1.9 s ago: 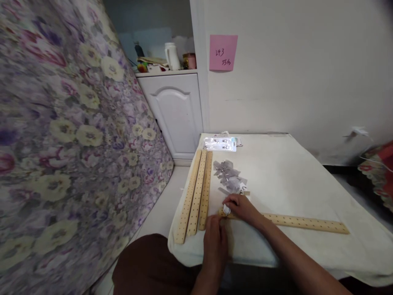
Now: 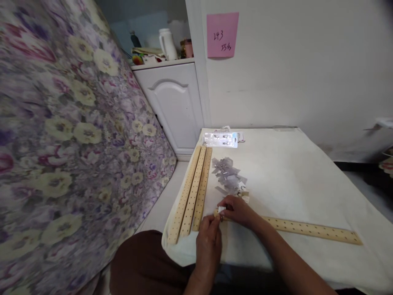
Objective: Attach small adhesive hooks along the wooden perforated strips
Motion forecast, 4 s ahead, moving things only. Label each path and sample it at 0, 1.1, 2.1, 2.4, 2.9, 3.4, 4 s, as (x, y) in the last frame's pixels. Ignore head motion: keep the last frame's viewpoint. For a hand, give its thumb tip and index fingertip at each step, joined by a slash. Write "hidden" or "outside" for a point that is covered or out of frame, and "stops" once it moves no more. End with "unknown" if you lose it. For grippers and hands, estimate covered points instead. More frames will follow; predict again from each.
perforated wooden strip: (284, 225) (288, 227) (287, 228) (288, 228) (284, 228) (277, 234) (274, 240)
small white adhesive hook: (221, 211) (221, 210) (222, 211) (221, 212) (221, 211) (217, 201) (216, 200)
right hand: (224, 213)/(219, 209) (228, 214)/(222, 208) (226, 214)/(223, 207) (241, 215)/(238, 208) (285, 231)/(279, 221) (276, 238)/(274, 232) (272, 242)/(272, 237)

